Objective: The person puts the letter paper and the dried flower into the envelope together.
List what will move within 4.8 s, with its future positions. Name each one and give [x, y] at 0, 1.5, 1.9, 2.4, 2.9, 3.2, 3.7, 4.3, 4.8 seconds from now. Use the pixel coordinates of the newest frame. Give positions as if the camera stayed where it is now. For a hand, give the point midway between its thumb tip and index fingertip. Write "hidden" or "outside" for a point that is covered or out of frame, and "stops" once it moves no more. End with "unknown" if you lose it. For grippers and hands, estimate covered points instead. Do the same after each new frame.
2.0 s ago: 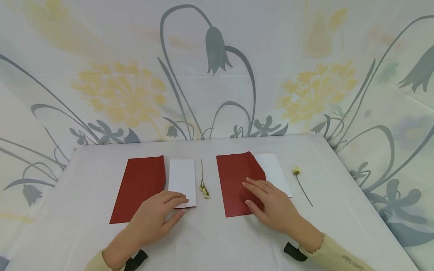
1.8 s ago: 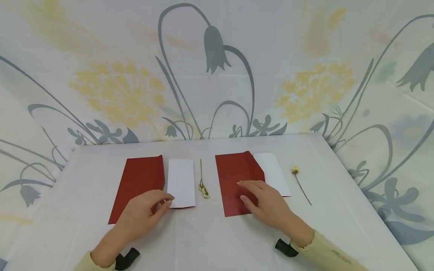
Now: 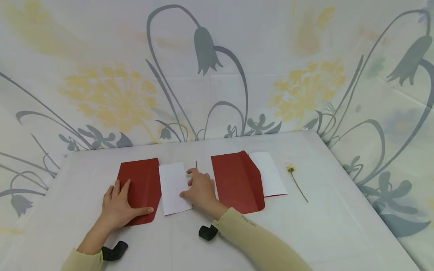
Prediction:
folded white letter paper: [175, 187] [182, 178] [181, 180] [164, 185] [162, 185] [163, 185] [157, 180] [162, 184] [157, 184]
right hand: [186, 183] [196, 170] [188, 177] [167, 182] [164, 183] [163, 183] [158, 178] [164, 184] [160, 182]

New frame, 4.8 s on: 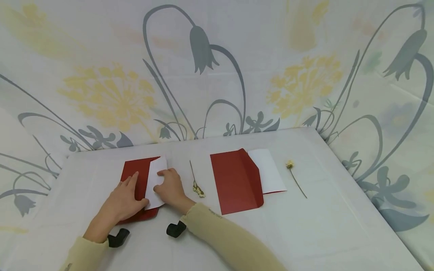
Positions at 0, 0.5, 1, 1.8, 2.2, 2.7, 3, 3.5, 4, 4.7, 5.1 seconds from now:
folded white letter paper: [157, 183] [156, 183] [153, 184] [149, 185] [148, 185] [148, 184] [148, 186] [148, 189] [148, 189] hidden hidden
right hand: [160, 181] [163, 172] [161, 174] [156, 178] [151, 178] [151, 178] [149, 178] [150, 179] [166, 171] [195, 177] [195, 182]

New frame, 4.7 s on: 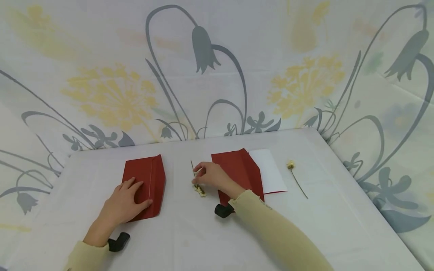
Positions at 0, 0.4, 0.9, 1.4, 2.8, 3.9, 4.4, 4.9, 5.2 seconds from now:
dried flower with drooping petals: [195, 180] [194, 180] [194, 179] [191, 177] [152, 177] [157, 188] [156, 191] [155, 191] [150, 192]
right hand: [196, 176] [196, 182] [195, 181] [196, 181] [154, 178] [161, 189] [160, 184] [158, 190] [154, 183]

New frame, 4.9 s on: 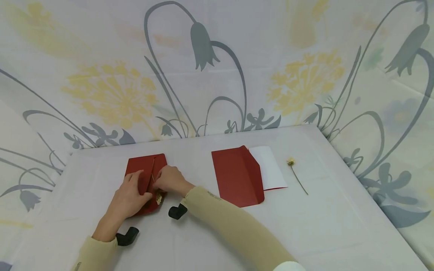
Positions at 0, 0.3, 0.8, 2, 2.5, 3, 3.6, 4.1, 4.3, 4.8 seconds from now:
right hand: [159, 187] [155, 180] [155, 177] [154, 184] [153, 185] [154, 184] [181, 169] [241, 159] [265, 162] [275, 164]

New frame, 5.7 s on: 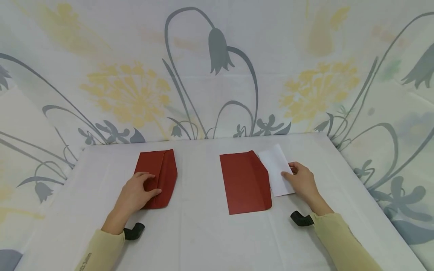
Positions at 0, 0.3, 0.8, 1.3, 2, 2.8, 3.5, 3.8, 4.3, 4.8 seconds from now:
folded white letter paper: [278, 171] [283, 168] [289, 163] [269, 165] [262, 174] [265, 175] [258, 180] stops
left hand: [159, 183] [160, 183] [173, 175] [210, 177] [234, 184] [234, 189] [233, 189] unknown
right hand: [286, 169] [291, 166] [298, 160] [276, 165] [268, 175] [265, 175] [259, 171] [260, 173] [262, 177] [261, 178]

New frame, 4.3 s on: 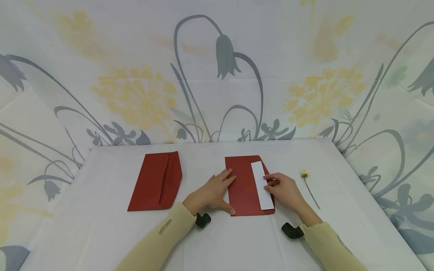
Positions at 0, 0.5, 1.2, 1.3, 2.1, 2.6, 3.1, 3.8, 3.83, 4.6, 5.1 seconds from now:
right hand: [266, 182] [264, 183] [263, 179] [264, 179] [264, 177] [263, 179] [256, 180] [277, 177] [280, 177] [307, 180] [307, 181]

